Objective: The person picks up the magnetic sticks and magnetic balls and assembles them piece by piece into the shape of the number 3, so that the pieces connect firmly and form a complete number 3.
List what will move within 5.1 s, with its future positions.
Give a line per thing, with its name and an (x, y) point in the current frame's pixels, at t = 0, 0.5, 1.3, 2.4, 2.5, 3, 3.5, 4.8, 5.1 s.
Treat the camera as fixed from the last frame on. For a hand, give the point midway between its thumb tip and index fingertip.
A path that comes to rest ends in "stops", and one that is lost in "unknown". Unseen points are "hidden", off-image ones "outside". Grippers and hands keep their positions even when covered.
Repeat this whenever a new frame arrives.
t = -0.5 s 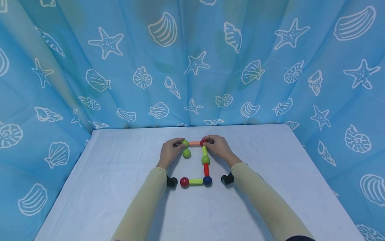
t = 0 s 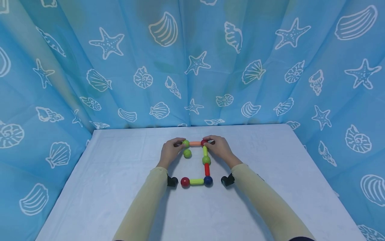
lime green magnetic stick: hidden hidden hidden (222, 146) (222, 146) (222, 152) (221, 158) (217, 154) (210, 153)
right hand: (206, 141) (207, 141) (211, 142) (225, 146) (225, 146) (225, 152) (224, 156) (220, 153) (213, 152)

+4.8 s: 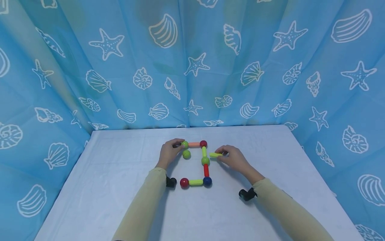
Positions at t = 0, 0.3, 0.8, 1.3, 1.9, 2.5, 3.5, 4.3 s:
lime green magnetic stick: (216, 155) (209, 154) (199, 157) (194, 158) (195, 161) stops
right hand: (219, 154) (212, 153) (201, 156) (197, 158) (199, 159) (199, 160) (199, 159) (205, 158)

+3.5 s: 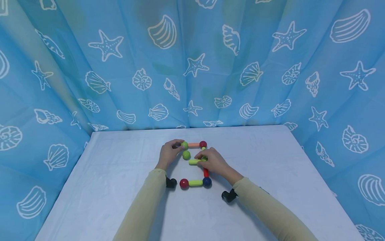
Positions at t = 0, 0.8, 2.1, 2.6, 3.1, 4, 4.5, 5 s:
left hand: (188, 143) (188, 143) (187, 143) (184, 147) (188, 151) (190, 154) (188, 157) (188, 159)
right hand: (199, 160) (205, 158) stops

